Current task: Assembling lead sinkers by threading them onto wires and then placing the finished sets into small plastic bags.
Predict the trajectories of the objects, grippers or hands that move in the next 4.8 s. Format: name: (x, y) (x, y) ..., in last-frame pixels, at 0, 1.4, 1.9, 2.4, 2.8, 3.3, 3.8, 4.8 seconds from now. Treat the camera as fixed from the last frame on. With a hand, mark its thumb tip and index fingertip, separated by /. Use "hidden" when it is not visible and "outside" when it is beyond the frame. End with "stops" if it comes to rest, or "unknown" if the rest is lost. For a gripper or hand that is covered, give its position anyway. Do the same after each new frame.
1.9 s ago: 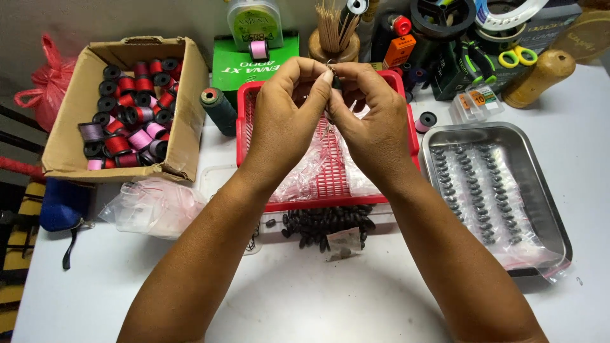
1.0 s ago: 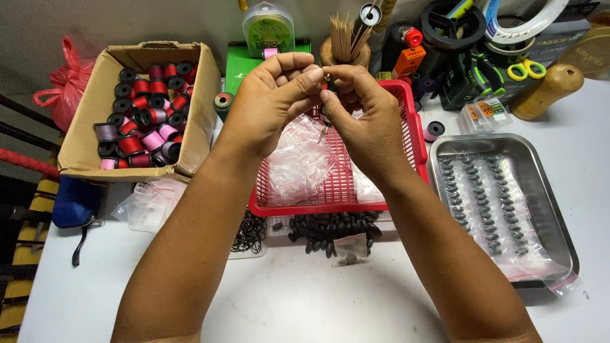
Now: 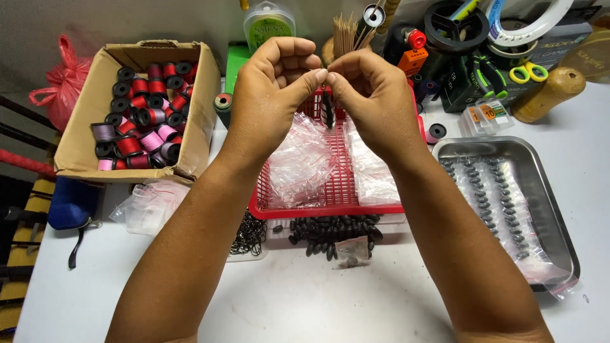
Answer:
wire loop of threaded lead sinkers: (327, 105) (308, 56) hidden hidden hidden hidden hidden hidden
left hand: (325, 74)/(314, 48) (302, 13)/(303, 24) (253, 24)/(249, 2) (228, 62)/(230, 40) (243, 70)/(248, 53) (243, 102)/(243, 82) (279, 201)/(273, 175) (357, 256)/(359, 253)
right hand: (327, 76)/(329, 76) (314, 23)/(318, 32) unknown

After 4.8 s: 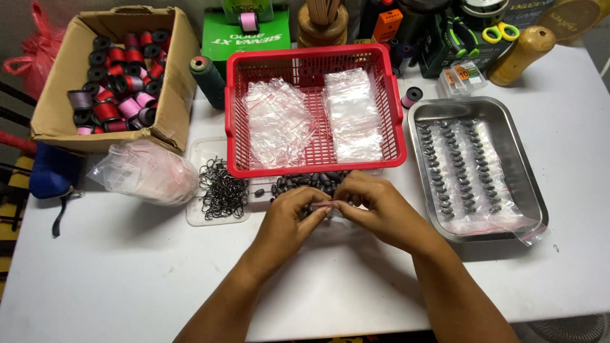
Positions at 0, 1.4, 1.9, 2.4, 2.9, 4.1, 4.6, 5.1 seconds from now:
small zip bag with a sinker: (330, 211) (323, 205) (322, 199) (321, 204) (322, 201) (316, 207) (331, 185) (358, 150)
left hand: (330, 209)/(331, 206) (318, 201)/(320, 201) (312, 199)/(318, 195) (320, 204)/(320, 200) (313, 200)/(319, 196) (335, 217)/(336, 216) (336, 221)/(334, 196) (330, 214)/(329, 196)
right hand: (336, 204)/(337, 204) (330, 202)/(330, 201) (334, 197)/(329, 196) (329, 202)/(326, 200) (333, 201)/(332, 199) (315, 210)/(340, 208) (328, 183)/(344, 186) (362, 166)/(358, 161)

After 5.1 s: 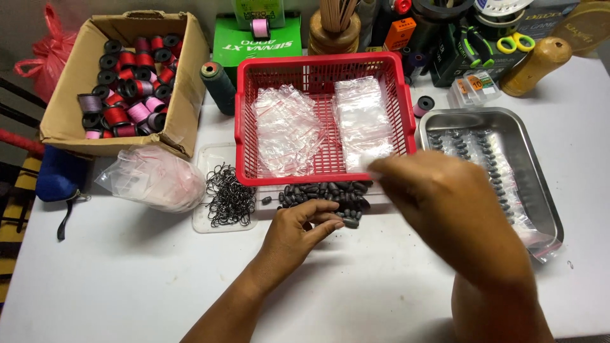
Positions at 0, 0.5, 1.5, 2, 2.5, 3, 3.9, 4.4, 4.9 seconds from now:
small zip bag with a sinker: (372, 162) (350, 222) (360, 161) (355, 223) (350, 196) (338, 193) (328, 214) (331, 217) (396, 211)
left hand: (340, 225)/(338, 206) (336, 223)/(337, 205) (337, 221)/(335, 204) (337, 223)/(335, 203) (337, 221)/(337, 205) (346, 239)/(338, 191) (338, 220)/(344, 213) (338, 218)/(344, 212) (341, 224)/(342, 208)
right hand: (377, 179)/(372, 174) (364, 211)/(354, 208) (369, 178)/(365, 171) (354, 210)/(353, 212) (357, 185)/(360, 184) (346, 205)/(343, 201) (332, 216)/(351, 217) (334, 217)/(350, 220) (419, 217)/(406, 208)

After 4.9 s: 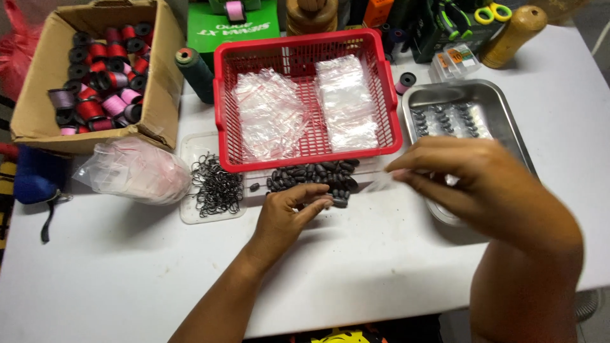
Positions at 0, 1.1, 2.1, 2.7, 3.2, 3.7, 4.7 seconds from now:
small zip bag with a sinker: (379, 182) (453, 168) (485, 188) hidden hidden hidden hidden
larger clear zip bag with red strip: (505, 196) (505, 196) (505, 196) (485, 191) (470, 193) (466, 196) (468, 203)
left hand: (329, 203)/(329, 188) (337, 213)/(338, 197) (337, 211)/(340, 202) stops
right hand: (401, 186)/(389, 179) (471, 166)/(454, 162) (487, 190)/(477, 196) (485, 225)/(480, 206) (482, 212)/(487, 232) (479, 220)/(469, 217) (484, 228)/(473, 206)

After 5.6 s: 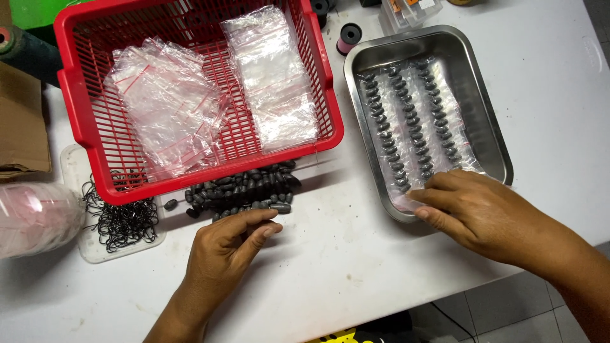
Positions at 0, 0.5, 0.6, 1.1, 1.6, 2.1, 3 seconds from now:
larger clear zip bag with red strip: (412, 203) (413, 202) (435, 197) (417, 201) (408, 202) (407, 202) (428, 199)
right hand: (419, 212)/(404, 205) (427, 208)/(412, 192) (473, 187)/(444, 165) (434, 193)/(415, 180) (415, 194)/(420, 207) (413, 194)/(423, 208) (456, 177)/(431, 175)

